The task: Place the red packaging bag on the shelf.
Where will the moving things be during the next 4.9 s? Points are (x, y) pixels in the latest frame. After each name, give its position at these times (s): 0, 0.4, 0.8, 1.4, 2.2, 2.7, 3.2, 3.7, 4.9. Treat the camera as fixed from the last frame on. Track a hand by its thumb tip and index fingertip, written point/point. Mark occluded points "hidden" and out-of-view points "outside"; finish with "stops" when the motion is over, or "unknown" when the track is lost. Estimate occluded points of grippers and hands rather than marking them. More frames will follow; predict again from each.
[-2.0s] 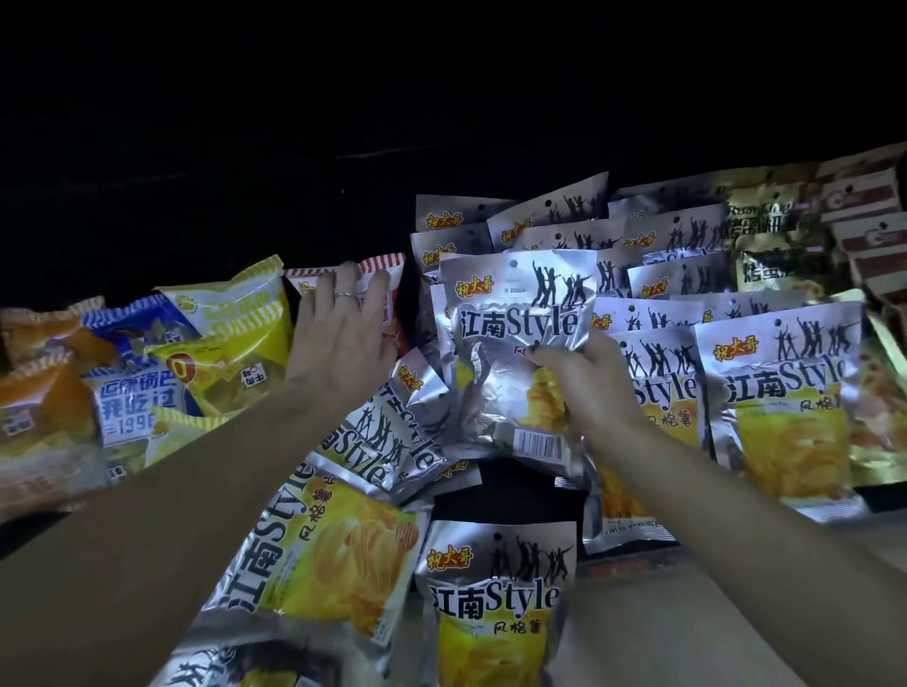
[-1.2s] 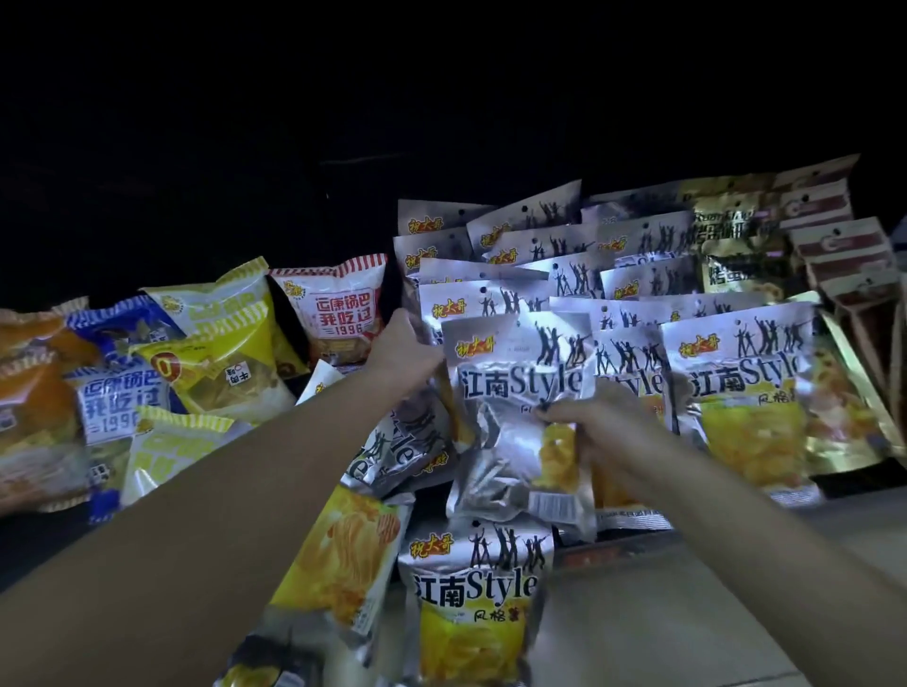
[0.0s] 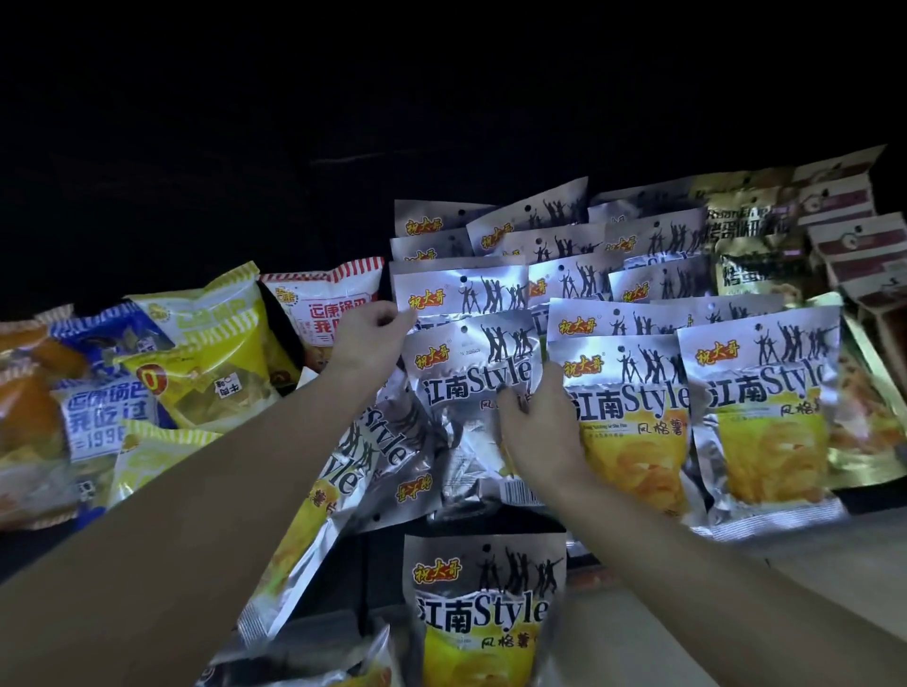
silver and yellow Jiangnan Style chip bag: (476, 407) (465, 402) (458, 400) (476, 423) (481, 424) (491, 369) (479, 416) (479, 423) (484, 436)
left hand: (412, 309)/(409, 338) (427, 319)/(416, 318) (422, 325)/(406, 325) (422, 332)/(393, 309) (466, 403)/(447, 391) (494, 347)/(461, 362) (453, 366)/(451, 373) (440, 359)/(430, 335) (482, 222)/(477, 216)
right hand: (506, 384)/(519, 377) (491, 385)/(536, 343) (477, 461)/(468, 377) (494, 494)/(496, 471) (489, 455)/(519, 419) (441, 450)/(457, 423) (519, 378)/(549, 330) (525, 389)/(547, 359) (578, 202)/(565, 192)

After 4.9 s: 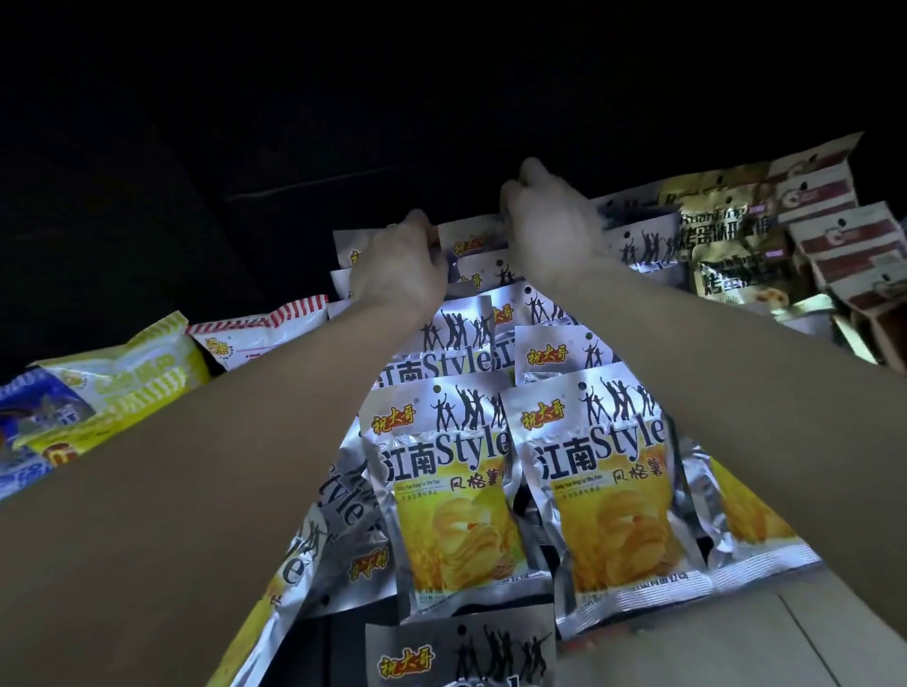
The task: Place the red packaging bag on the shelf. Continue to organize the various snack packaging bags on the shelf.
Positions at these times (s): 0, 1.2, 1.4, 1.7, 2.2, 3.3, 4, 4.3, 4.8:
silver and yellow Jiangnan Style chip bag: (462, 666) (462, 666) (462, 666) (462, 666) (462, 666) (466, 494) (465, 513) (461, 522) (464, 523)
silver and yellow Jiangnan Style chip bag: (479, 238) (481, 238) (500, 223) (495, 232) stops
left hand: (434, 248)/(429, 241) (397, 254)/(396, 231) (372, 255)/(377, 236) (371, 258)/(385, 210) (392, 308)/(388, 275) (408, 464)/(390, 488) (420, 512)/(393, 460) (422, 414)/(390, 358) (402, 390)/(391, 402)
right hand: (538, 217)/(524, 208) (555, 214)/(530, 188) (578, 206)/(555, 176) (559, 214)/(552, 193) (524, 262)/(519, 237) (509, 488)/(515, 459) (528, 500)/(535, 461) (492, 479)/(517, 433) (511, 458)/(520, 425)

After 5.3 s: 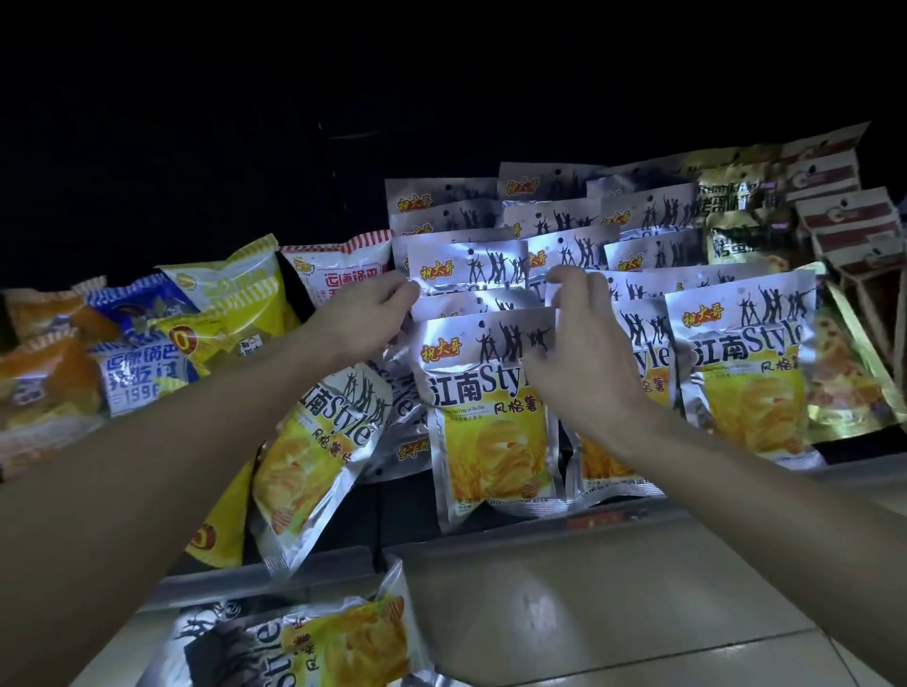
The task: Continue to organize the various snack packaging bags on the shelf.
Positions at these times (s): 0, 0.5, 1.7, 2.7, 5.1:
silver and yellow Jiangnan Style chip bag: (490, 412) (476, 427) stops
silver and yellow Jiangnan Style chip bag: (315, 456) (317, 420) (489, 325) (490, 171) (462, 271)
silver and yellow Jiangnan Style chip bag: (401, 397) (401, 397) (349, 428) (353, 432) (349, 439)
left hand: (417, 284)/(415, 317) (334, 319)/(335, 340) (395, 413)/(384, 340) (468, 351)/(466, 330) (371, 400)/(355, 348)
right hand: (537, 345)/(544, 282) (374, 409)/(381, 365) (519, 305)/(519, 315) (520, 177)/(519, 169) (503, 270)/(504, 250)

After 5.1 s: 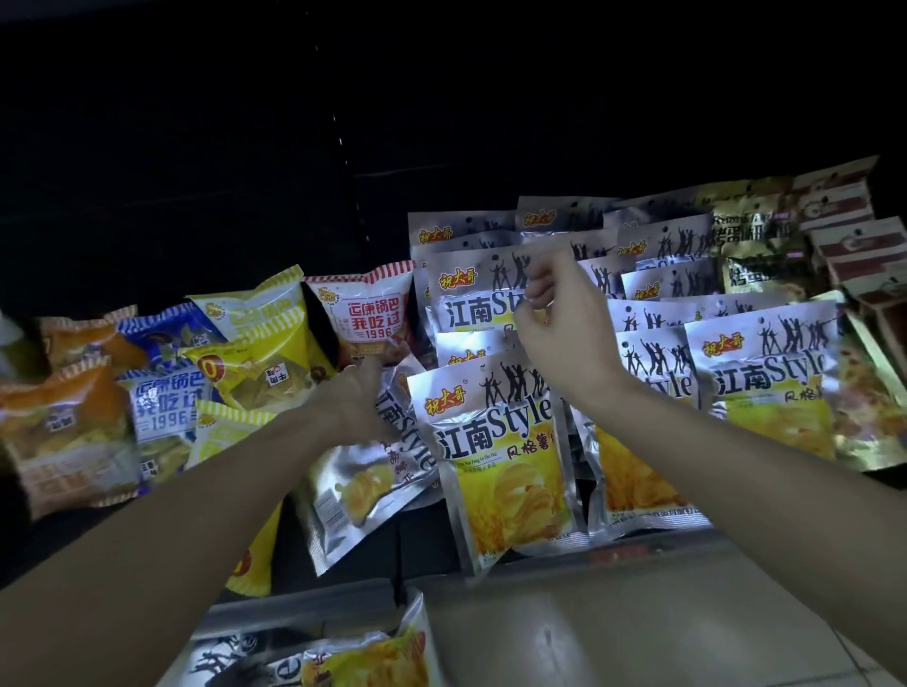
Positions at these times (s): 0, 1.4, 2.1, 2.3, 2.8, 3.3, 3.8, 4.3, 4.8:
silver and yellow Jiangnan Style chip bag: (371, 467) (481, 128) (468, 186) (464, 190) (461, 191) (485, 135) (481, 177) (458, 97) (461, 212)
left hand: (392, 427)/(376, 375) (447, 124)/(432, 116) (431, 218)/(428, 224) (427, 230)/(423, 239) (417, 236)/(416, 246) (450, 193)/(412, 206) (418, 154)/(439, 171) (406, 129)/(408, 123) (424, 229)/(415, 225)
right hand: (526, 302)/(527, 282) (517, 196)/(528, 187) (492, 227)/(501, 227) (498, 218)/(516, 220) (519, 225)/(515, 221) (567, 149)/(568, 161) (494, 185)/(488, 162) (502, 169)/(515, 144) (514, 242)/(515, 252)

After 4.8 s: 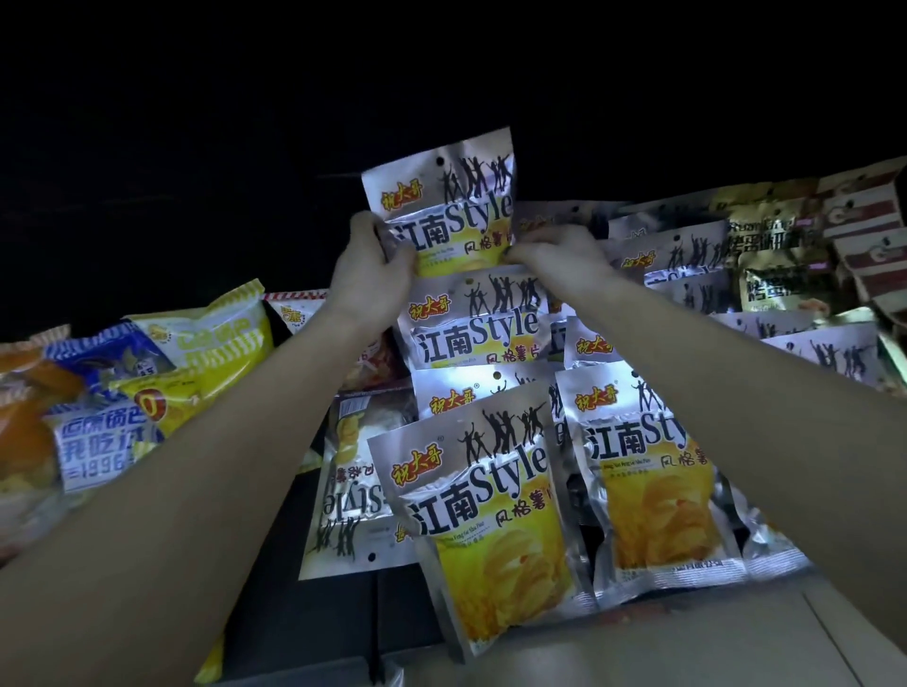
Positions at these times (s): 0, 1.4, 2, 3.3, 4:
silver and yellow Jiangnan Style chip bag: (485, 514) (485, 514) (503, 564) (505, 482) (494, 491)
silver and yellow Jiangnan Style chip bag: (446, 220) (471, 260) (460, 253) stops
left hand: (403, 239)/(393, 235) (452, 257)/(404, 227) (482, 570)/(440, 491) (513, 598)/(443, 559) (496, 569)/(439, 550)
right hand: (508, 254)/(509, 264) (521, 249)/(532, 267) (501, 456)/(484, 412) (556, 612)/(576, 541) (529, 548)/(575, 495)

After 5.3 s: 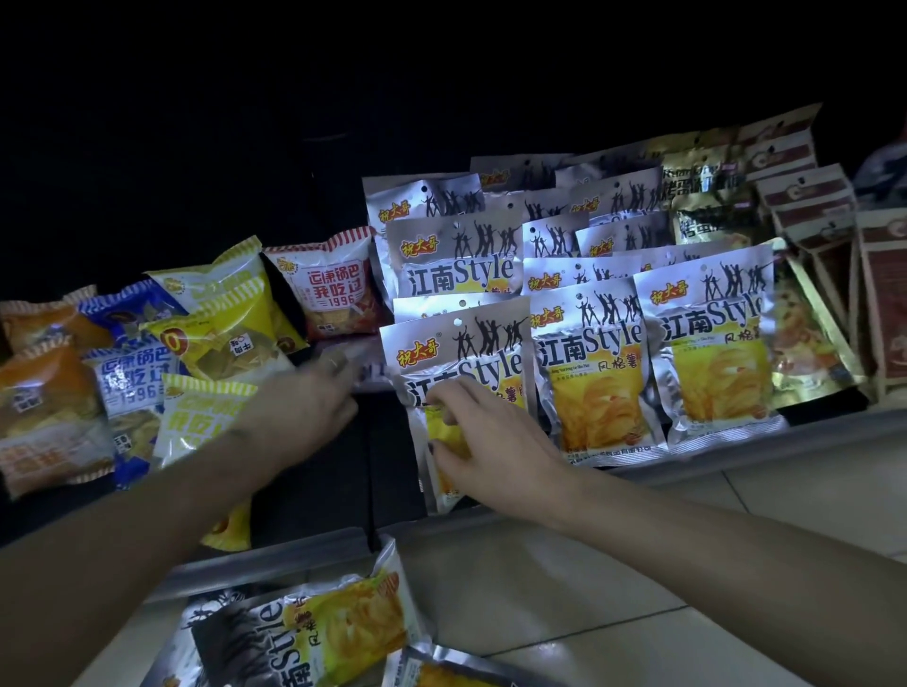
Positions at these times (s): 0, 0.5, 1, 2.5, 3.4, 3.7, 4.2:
silver and yellow Jiangnan Style chip bag: (354, 368) (466, 305) (751, 142) (583, 202) (569, 243) (558, 238) (547, 229)
right hand: (434, 435)/(427, 401) (451, 380)/(445, 355) (694, 290)/(744, 235) (596, 238)/(614, 226) (607, 261)/(614, 229) (585, 241)/(572, 226) (587, 280)/(586, 274)

